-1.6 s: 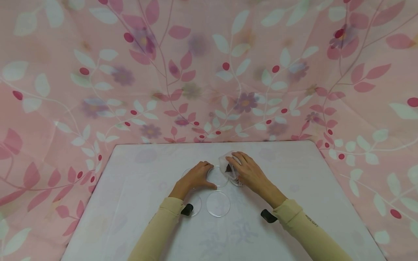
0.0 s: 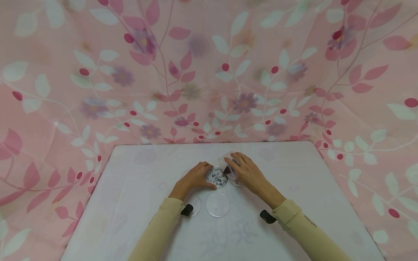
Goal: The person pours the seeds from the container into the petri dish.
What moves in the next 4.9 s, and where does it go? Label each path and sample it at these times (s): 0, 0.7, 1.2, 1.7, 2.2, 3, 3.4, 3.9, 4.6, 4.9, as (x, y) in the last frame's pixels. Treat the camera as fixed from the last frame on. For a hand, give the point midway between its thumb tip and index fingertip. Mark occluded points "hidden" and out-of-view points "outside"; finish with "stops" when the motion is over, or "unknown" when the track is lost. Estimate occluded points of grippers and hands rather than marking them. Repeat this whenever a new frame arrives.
clear plastic seed container: (228, 166) (229, 166) (231, 165) (241, 165) (259, 166) (266, 172) stops
right hand: (230, 166) (232, 166) (235, 166) (243, 166) (260, 168) (270, 176) (271, 175) (273, 174) (270, 169) (245, 178)

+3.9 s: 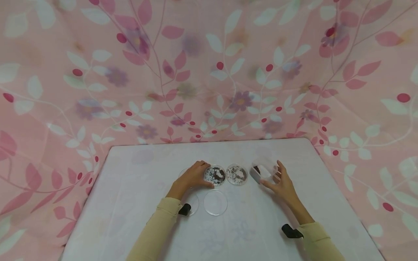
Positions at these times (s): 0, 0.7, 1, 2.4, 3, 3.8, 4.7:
clear round petri dish lid: (216, 202) (216, 202) (216, 202) (215, 203) (216, 202) (230, 170) (221, 169)
right hand: (270, 172) (267, 167) (242, 176) (215, 204) (216, 203) (230, 171) (226, 169)

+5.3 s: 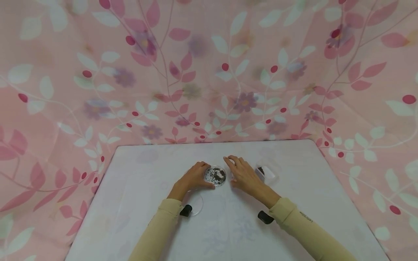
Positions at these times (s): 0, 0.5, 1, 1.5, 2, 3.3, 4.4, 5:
left hand: (211, 178) (213, 178) (213, 178) (213, 177) (209, 178) (201, 178) (189, 180) (189, 180)
right hand: (226, 171) (223, 171) (216, 172) (212, 174) (209, 177) (210, 180) (210, 180) (214, 176)

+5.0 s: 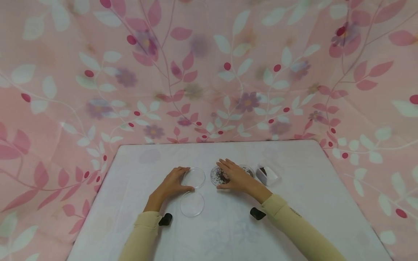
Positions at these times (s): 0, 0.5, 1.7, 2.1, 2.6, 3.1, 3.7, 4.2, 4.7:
clear plastic seed container: (268, 173) hidden (269, 170) (269, 170) (269, 170) (266, 163) (242, 157) (223, 160) (208, 164)
right hand: (216, 176) (251, 162) (272, 172) (272, 173) (273, 173) (267, 164) (240, 158) (223, 161) (210, 165)

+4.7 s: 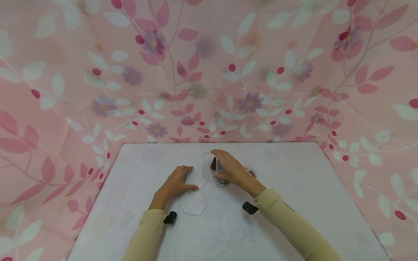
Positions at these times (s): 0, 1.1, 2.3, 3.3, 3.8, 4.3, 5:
clear plastic seed container: (210, 163) (207, 165) (206, 165) (208, 164) (209, 164) (215, 162) (245, 157)
right hand: (212, 164) (204, 167) (202, 165) (206, 164) (209, 165) (215, 163) (245, 158)

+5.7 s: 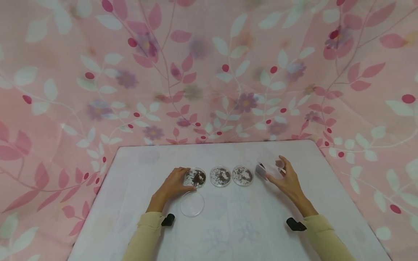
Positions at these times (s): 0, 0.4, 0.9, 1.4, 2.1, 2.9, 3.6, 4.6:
right hand: (272, 166) (275, 171) (275, 174) (275, 173) (244, 169) (193, 201) (192, 205) (191, 206)

